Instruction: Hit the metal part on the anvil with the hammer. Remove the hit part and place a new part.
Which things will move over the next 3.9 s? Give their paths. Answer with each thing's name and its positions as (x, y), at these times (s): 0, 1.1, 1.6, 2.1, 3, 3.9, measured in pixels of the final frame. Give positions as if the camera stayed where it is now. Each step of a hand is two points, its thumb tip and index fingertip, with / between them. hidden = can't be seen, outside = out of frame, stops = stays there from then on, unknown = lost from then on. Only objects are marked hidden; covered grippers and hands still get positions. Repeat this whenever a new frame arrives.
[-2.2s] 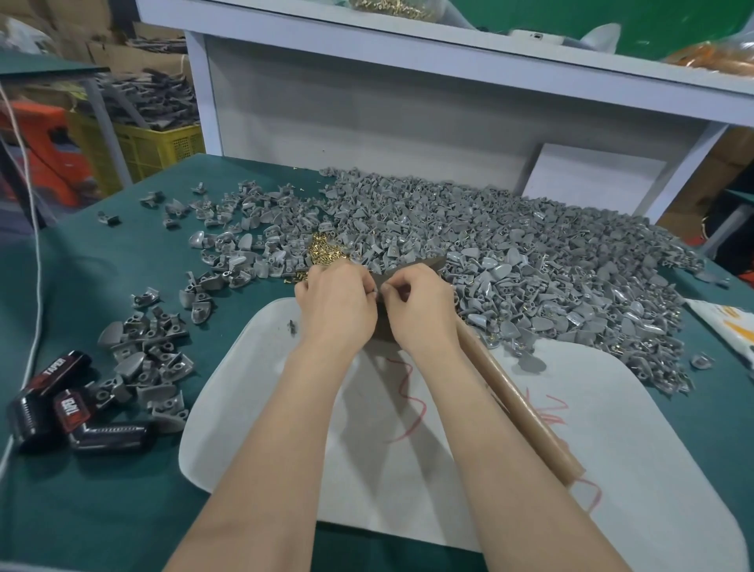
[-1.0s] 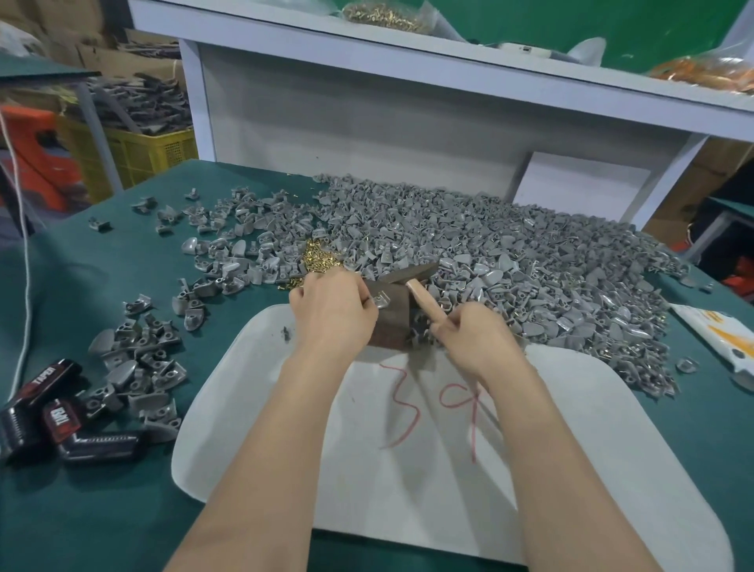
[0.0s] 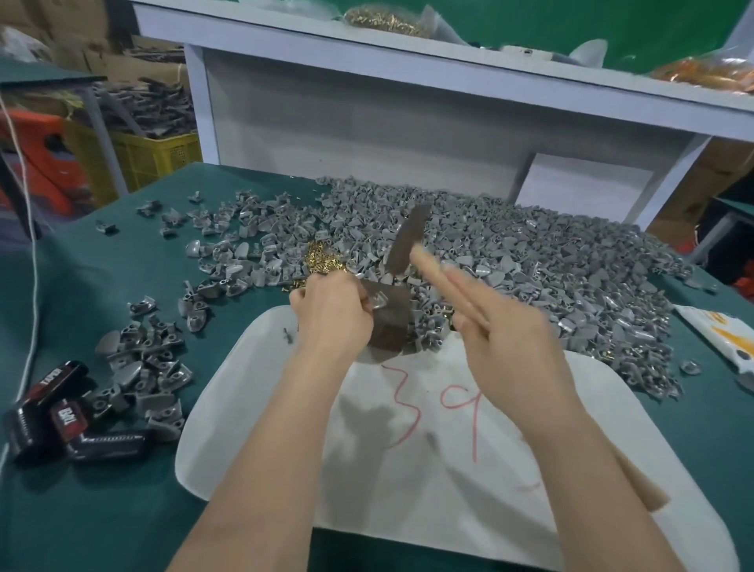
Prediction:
wooden-handled hammer: (507, 340) (493, 372) stops
small grey metal part: (377, 301) (447, 225) hidden hidden hidden hidden
small grey metal part: hidden hidden hidden (333, 247) (276, 235) (294, 231)
dark metal anvil block: (385, 321) (385, 321) (385, 321) (385, 321) (344, 328) (359, 334)
left hand: (358, 294)/(364, 295) (364, 258)/(357, 238) (324, 186)/(322, 158) (311, 233)/(314, 209) (277, 232)/(273, 229) (290, 234)/(288, 231)
right hand: (458, 306)/(433, 244) (423, 222)/(434, 204) unknown

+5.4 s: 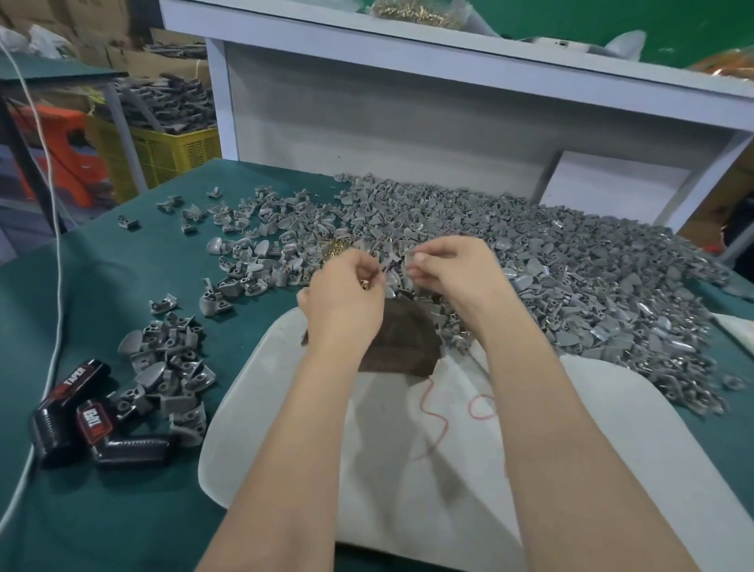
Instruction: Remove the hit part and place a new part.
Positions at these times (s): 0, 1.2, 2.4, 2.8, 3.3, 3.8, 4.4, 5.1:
wooden-handled hammer: (525, 384) (525, 384) (525, 384) (525, 384) (525, 384) (525, 384) (516, 372) (535, 361)
small grey metal part: (379, 274) (394, 300) (395, 300) (395, 301) (394, 300) (395, 303) (402, 307) (400, 307)
left hand: (378, 267)/(380, 266) (392, 302)/(392, 310) (394, 302)/(395, 304) (391, 301)/(394, 307) (389, 304)/(394, 310) (393, 302)/(390, 311) (388, 304)/(395, 309) (385, 305)/(395, 310)
right hand: (416, 260)/(408, 256) (401, 297)/(397, 299) (402, 296)/(396, 300) (402, 296)/(396, 300) (402, 297)/(394, 297) (403, 295)/(401, 299) (467, 322)/(481, 327) (472, 314)/(460, 258)

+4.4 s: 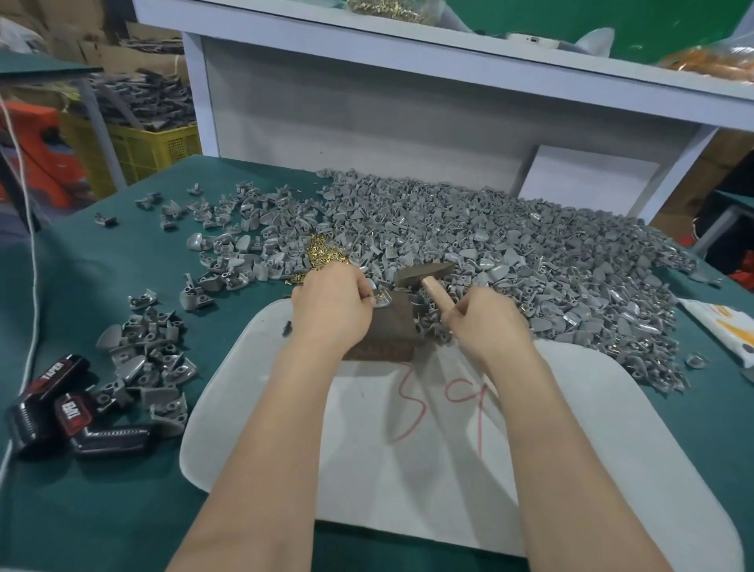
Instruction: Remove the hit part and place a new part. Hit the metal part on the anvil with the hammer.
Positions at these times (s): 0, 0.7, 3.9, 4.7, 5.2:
wooden-handled hammer: (492, 357) (505, 342) (469, 347) stops
small grey metal part: hidden hidden hidden (349, 236) (283, 218)
left hand: (368, 294)/(374, 299) (364, 295)/(374, 300) (267, 199)/(267, 169) (333, 233)/(338, 227) (277, 221)/(272, 216)
right hand: (446, 311)/(460, 316) (446, 300)/(433, 246) (259, 292)/(251, 296) (361, 243)/(342, 232) (330, 285)/(336, 272)

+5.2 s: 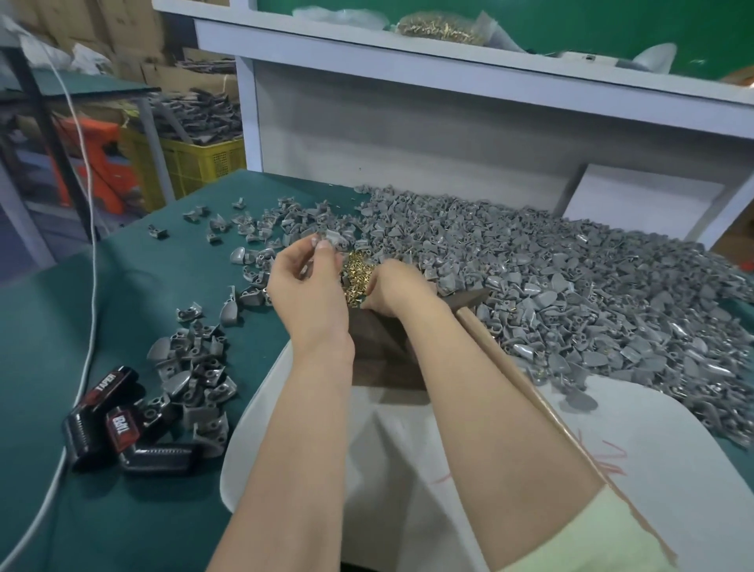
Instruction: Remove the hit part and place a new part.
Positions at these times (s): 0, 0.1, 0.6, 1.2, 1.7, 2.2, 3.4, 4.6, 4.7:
small grey metal part: (330, 239) (333, 240) (344, 242) (428, 327) (444, 295) (423, 326) stops
left hand: (323, 242)/(320, 237) (324, 242)/(323, 238) (340, 246)/(337, 239) (420, 314)/(420, 316) (440, 292)/(446, 300) (419, 303)/(420, 303) (413, 322)/(420, 327) (415, 322)/(413, 332) (414, 322)/(414, 332)
right hand: (368, 304)/(373, 291) (368, 299)/(375, 289) (377, 287)/(382, 280) (458, 313)/(456, 300) (447, 302)/(446, 288) (442, 315)/(438, 317) (430, 312)/(421, 311) (424, 311)/(423, 318) (425, 309)/(422, 319)

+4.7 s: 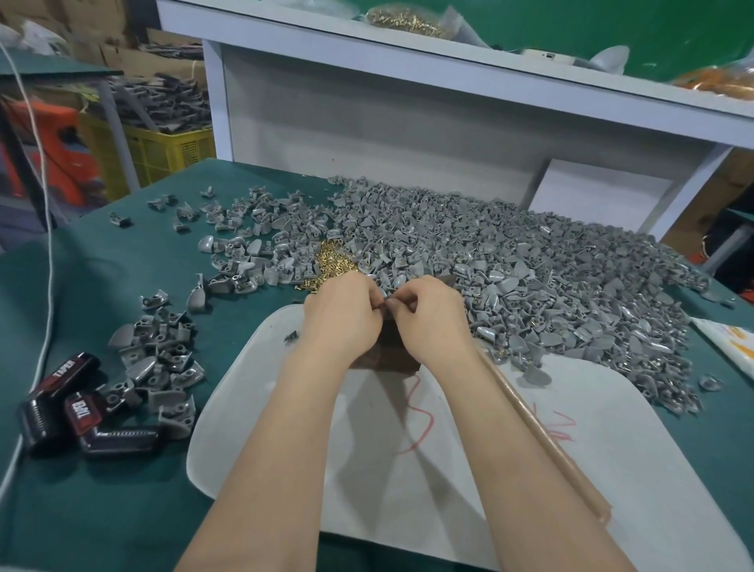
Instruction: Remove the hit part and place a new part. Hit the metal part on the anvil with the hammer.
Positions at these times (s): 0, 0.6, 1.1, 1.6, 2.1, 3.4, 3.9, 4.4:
wooden-handled hammer: (515, 399) (515, 399) (494, 378) (529, 339) (528, 384) (480, 365) stops
small grey metal part: (385, 309) (384, 307) (392, 310) (390, 308) (386, 311) (472, 219) hidden hidden
left hand: (382, 306)/(382, 315) (378, 305)/(382, 313) (382, 305)/(386, 308) (378, 305)/(381, 310) (378, 308)/(378, 314) (376, 248)/(374, 236) (331, 178)/(332, 153) (320, 217)/(326, 181)
right hand: (393, 294)/(390, 303) (393, 295)/(393, 306) (453, 330)/(464, 334) (475, 291)/(474, 250) (458, 325)/(439, 267) (455, 226)/(478, 207) unknown

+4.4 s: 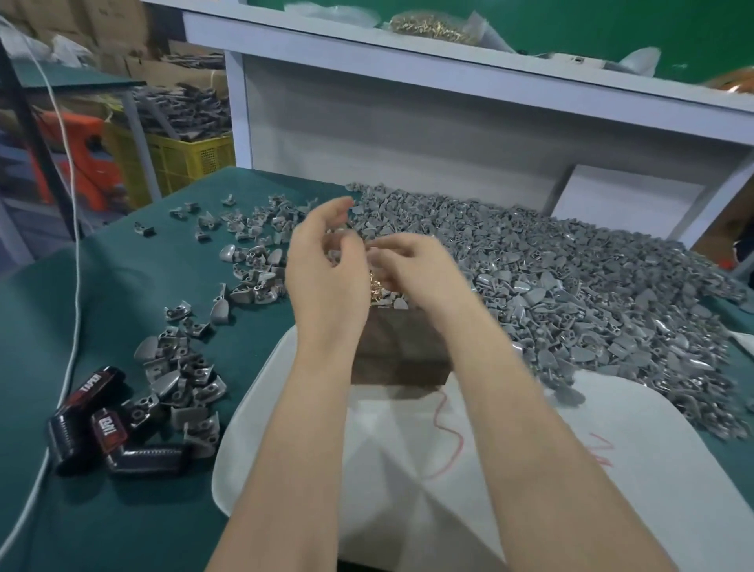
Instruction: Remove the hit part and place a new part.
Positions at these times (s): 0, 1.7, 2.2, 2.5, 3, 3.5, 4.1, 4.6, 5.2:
small grey metal part: (366, 248) (350, 243) (408, 276) (416, 310) (425, 312) (423, 319) (421, 323) (418, 320) (428, 324)
left hand: (347, 230)/(354, 193) (352, 248)/(346, 228) (407, 274)/(411, 263) (411, 304)/(418, 296) (417, 303)/(406, 312) (420, 319)/(415, 314) (414, 315)/(418, 318) (398, 319)/(415, 323) (411, 318)/(417, 326)
right hand: (370, 253)/(360, 250) (343, 276)/(349, 262) (429, 269)/(414, 262) (450, 306)/(445, 298) (440, 307)/(431, 305) (437, 310)/(432, 311) (430, 314)/(426, 316) (438, 305)/(425, 300) (485, 327)/(491, 335)

